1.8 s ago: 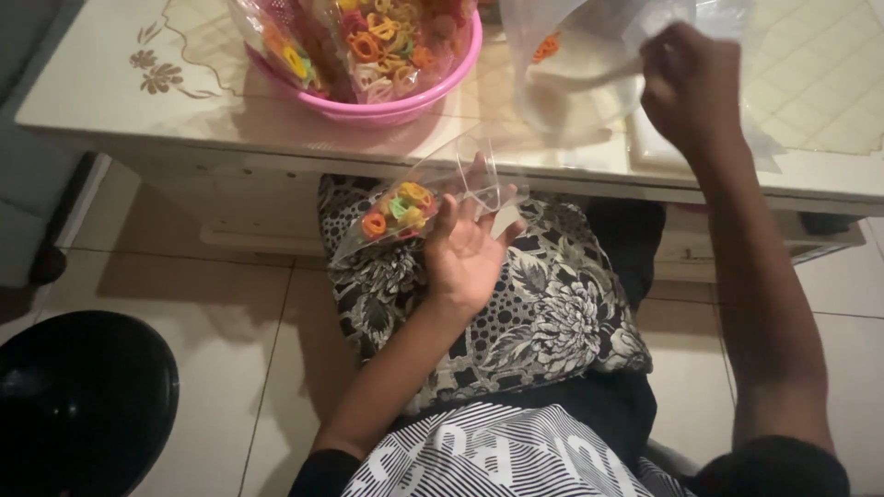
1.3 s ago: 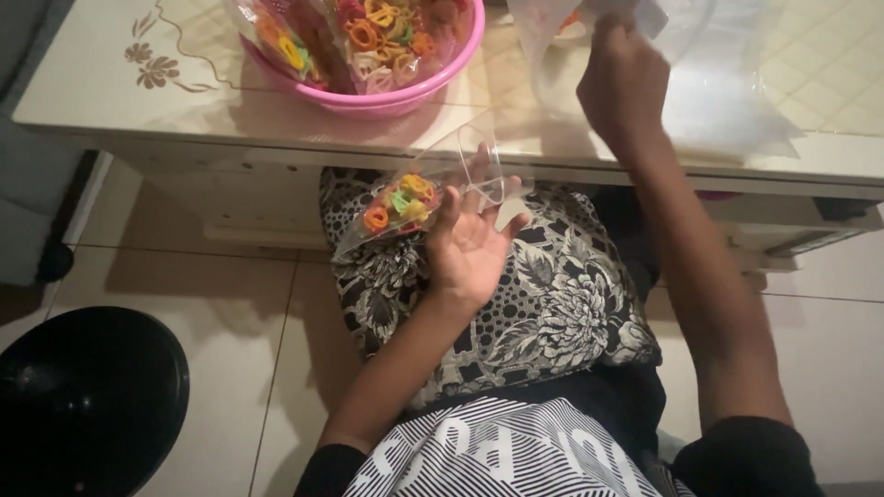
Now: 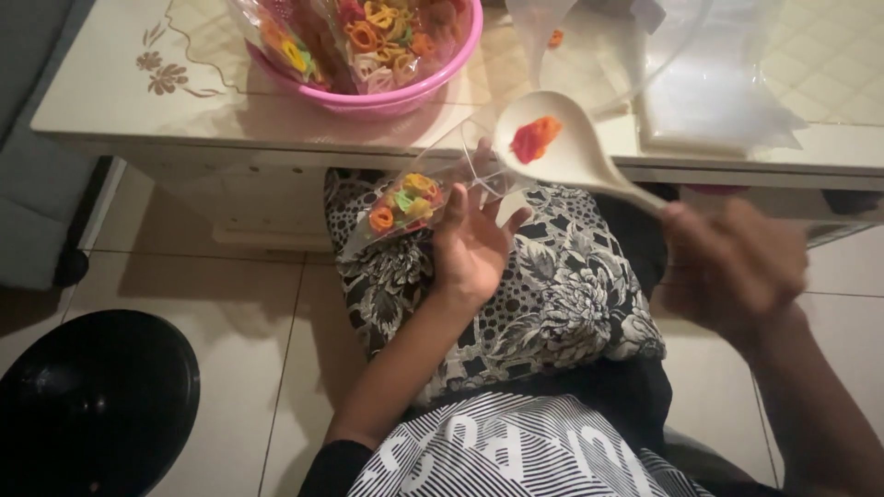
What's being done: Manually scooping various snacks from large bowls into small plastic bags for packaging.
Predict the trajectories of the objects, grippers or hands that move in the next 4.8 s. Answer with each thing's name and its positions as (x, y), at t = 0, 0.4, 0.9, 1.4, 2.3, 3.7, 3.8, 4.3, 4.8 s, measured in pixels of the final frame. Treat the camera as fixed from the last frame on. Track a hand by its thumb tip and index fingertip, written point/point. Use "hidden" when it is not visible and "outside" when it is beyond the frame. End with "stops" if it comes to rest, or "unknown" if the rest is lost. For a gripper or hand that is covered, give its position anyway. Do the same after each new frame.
white plastic ladle: (564, 145) (593, 104) (591, 39) (573, 18) (603, 41) (606, 21) (600, 18) (591, 50) (602, 39)
left hand: (462, 191)/(478, 149) (446, 190)/(469, 133) (452, 190)/(473, 141) (446, 174)/(469, 149) (454, 187)/(472, 152) (444, 171)/(469, 152) (443, 174)/(469, 155) (457, 182)/(473, 152) (461, 184)/(477, 152)
right hand: (664, 236)/(669, 210) (719, 185)/(698, 180) (666, 37)/(646, 37) (622, 15)/outside (673, 76)/(661, 70) (660, 33)/(649, 32) (652, 25)/(640, 21) (635, 17)/outside (640, 17)/(635, 3)

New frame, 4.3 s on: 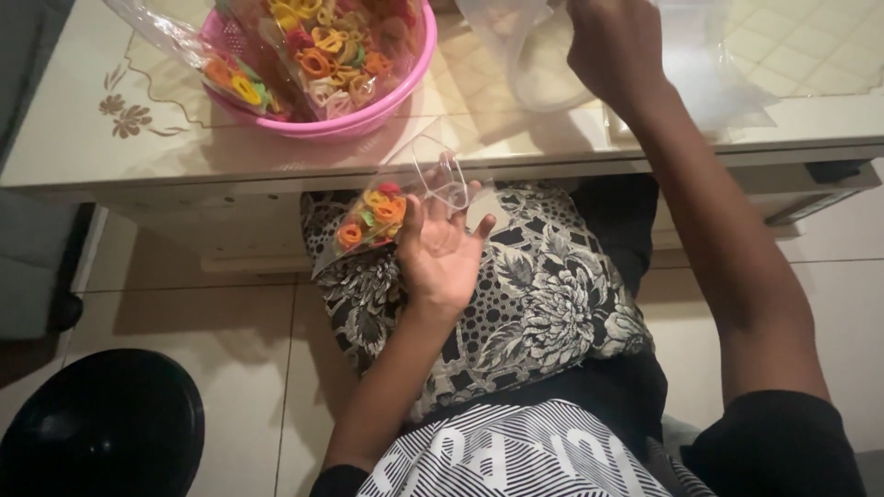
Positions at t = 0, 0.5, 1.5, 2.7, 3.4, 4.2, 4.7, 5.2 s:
white plastic ladle: (548, 58) (556, 48) (545, 123) (526, 64) (517, 23) (576, 128) (584, 76) (541, 60)
small clear bag of colorful snacks: (381, 214) (384, 215) (376, 224) (378, 218) (375, 221) (385, 221) (389, 213) (401, 213)
left hand: (414, 206)/(434, 172) (418, 208)/(437, 172) (410, 219)/(443, 175) (406, 214)/(437, 178) (405, 219)/(430, 184) (417, 211)/(451, 167) (407, 188)/(441, 170) (419, 190)/(452, 171)
right hand: (588, 22)/(569, 5) (591, 23)/(583, 10) (683, 216)/(664, 205) (604, 93)/(598, 80) (565, 44)/(552, 26) (747, 178)/(722, 187) (671, 132)/(657, 126) (562, 114)/(591, 80)

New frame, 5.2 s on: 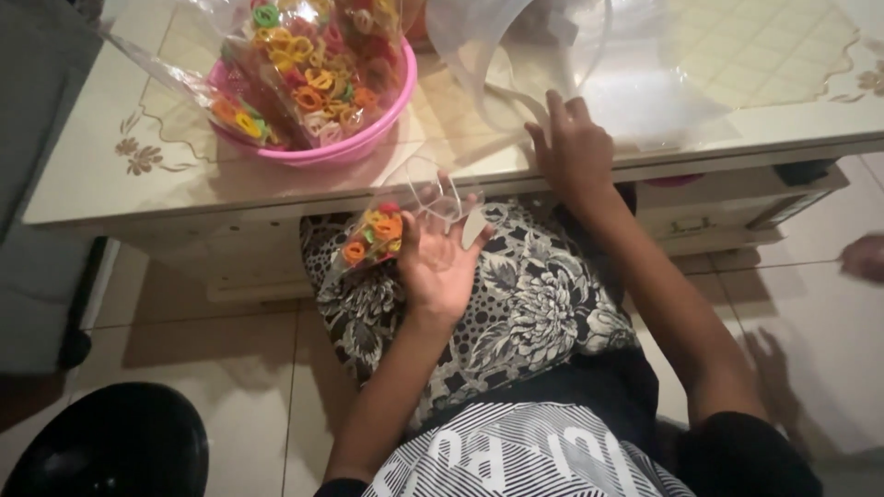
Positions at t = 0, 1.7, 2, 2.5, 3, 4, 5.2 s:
white plastic ladle: (503, 80) (501, 101) stops
small clear bag of colorful snacks: (383, 231) (535, 234) (507, 223) (476, 214) (499, 217) (488, 223) (472, 210)
left hand: (397, 207)/(427, 188) (517, 289)/(538, 229) (513, 264)/(521, 219) (499, 241)/(484, 217) (521, 263)/(499, 194) (497, 224)/(498, 192) (482, 225)/(473, 172)
right hand: (527, 127)/(549, 94) (568, 80)/(575, 94) (541, 146)/(569, 98) (497, 248)/(481, 193) (508, 271)/(514, 239) (526, 249)/(502, 228) (489, 245)/(491, 229)

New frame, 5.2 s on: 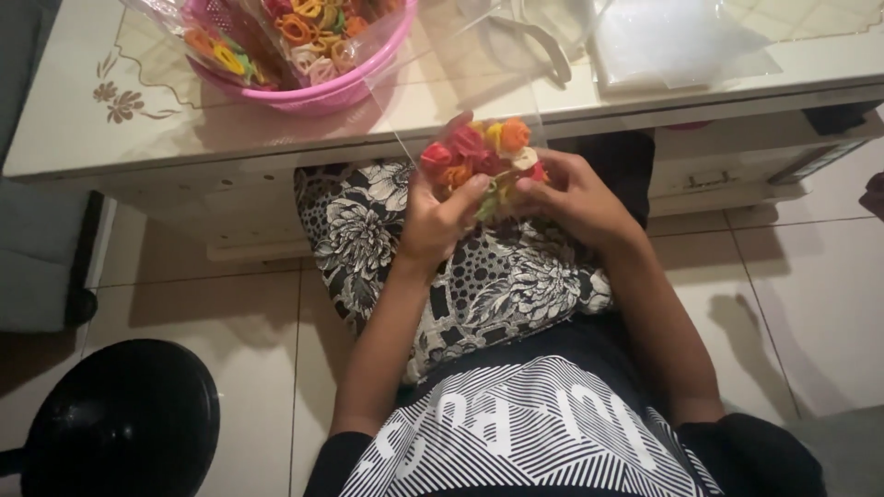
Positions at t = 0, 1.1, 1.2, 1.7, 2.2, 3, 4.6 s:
small clear bag of colorful snacks: (481, 159) (485, 169) (481, 168) (495, 166) (502, 189) (516, 185) (201, 41)
left hand: (491, 174)/(483, 116) (488, 174)/(494, 156) (497, 176)/(495, 152) (522, 187)/(510, 161) (508, 136)/(495, 102) (528, 147)/(523, 130) (191, 91)/(149, 77)
right hand: (497, 198)/(500, 181) (495, 200)/(502, 182) (495, 197)/(507, 183) (518, 197)/(521, 126) (549, 109)/(541, 94) (522, 149)/(531, 136) outside

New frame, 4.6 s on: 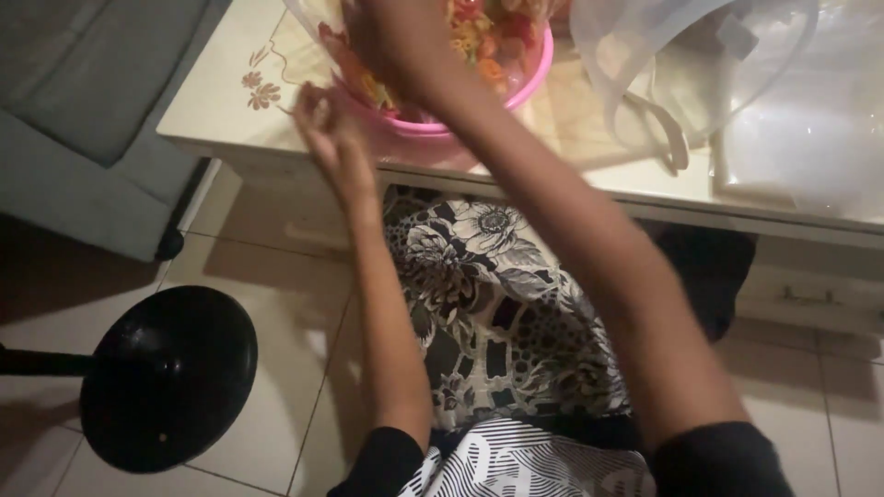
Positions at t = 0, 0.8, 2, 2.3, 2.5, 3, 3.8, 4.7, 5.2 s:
white plastic ladle: (638, 94) (638, 94) (638, 94) (638, 94) (638, 94) (638, 94) (638, 94) (643, 88) (608, 90)
small clear bag of colorful snacks: (359, 62) (351, 37) (284, 52) (287, 51) (284, 59) stops
nearly empty clear plastic tub: (684, 58) (684, 58) (684, 58) (684, 58) (684, 58) (684, 58) (684, 58) (683, 35) (646, 53)
pink plastic basket of snack bags: (449, 69) (436, 73) (365, 70) stops
left hand: (339, 105)/(306, 83) (364, 107)/(351, 104) (322, 124)/(325, 110) (319, 128)/(322, 113) (305, 151)/(314, 151) (267, 197)/(264, 186) (297, 202)/(309, 206) (626, 95)/(591, 106) (589, 67)/(556, 94)
right hand: outside/(349, 10) (386, 60)/(378, 13) (869, 166)/(878, 187) (869, 171)/(850, 186) (860, 186)/(880, 181) outside (744, 115)/(738, 116) (645, 164)/(659, 131) (591, 153)/(595, 130)

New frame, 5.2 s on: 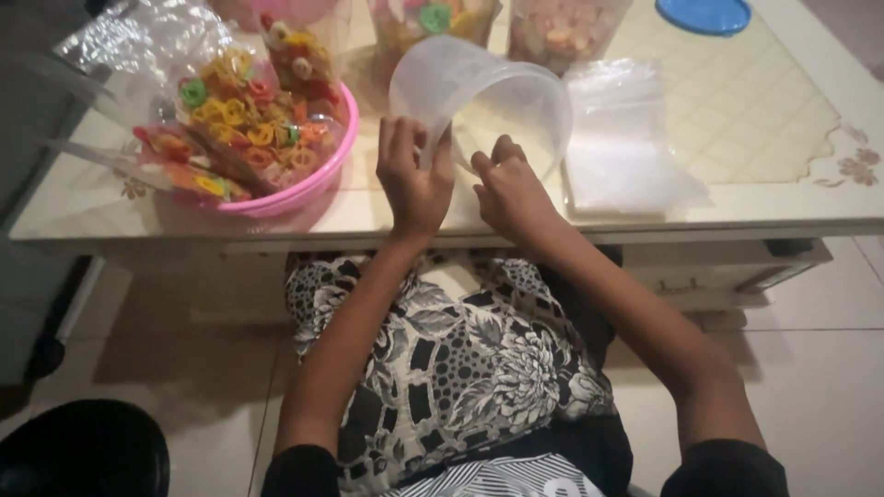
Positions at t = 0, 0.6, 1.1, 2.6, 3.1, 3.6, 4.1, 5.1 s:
white plastic ladle: (477, 135) (880, 83) outside (811, 160) (772, 186) (658, 174) (650, 153) (815, 216)
nearly empty clear plastic tub: (479, 110) (637, 80) (816, 103) (761, 110) stops
clear tub of colorful wheel crackers: (431, 25) (431, 25) (431, 25) (471, 61) (510, 81) (498, 98) (494, 106) (472, 147)
empty small clear plastic bag: hidden hidden hidden hidden hidden hidden (610, 141) (605, 264)
left hand: (451, 120)/(427, 146) (526, 20)/(510, 45) (775, 27)/(762, 41) (477, 32)/(461, 18) (531, 140)/(511, 119) (505, 125)/(477, 113) (512, 123)/(475, 109) (512, 296)/(486, 228)
right hand: (481, 188)/(480, 168) (837, 153)/(832, 144) (883, 245)/outside (752, 213)/(789, 189) (735, 222)/(757, 209) (638, 223)/(657, 210) (626, 227)/(640, 191) (752, 256)/(823, 218)

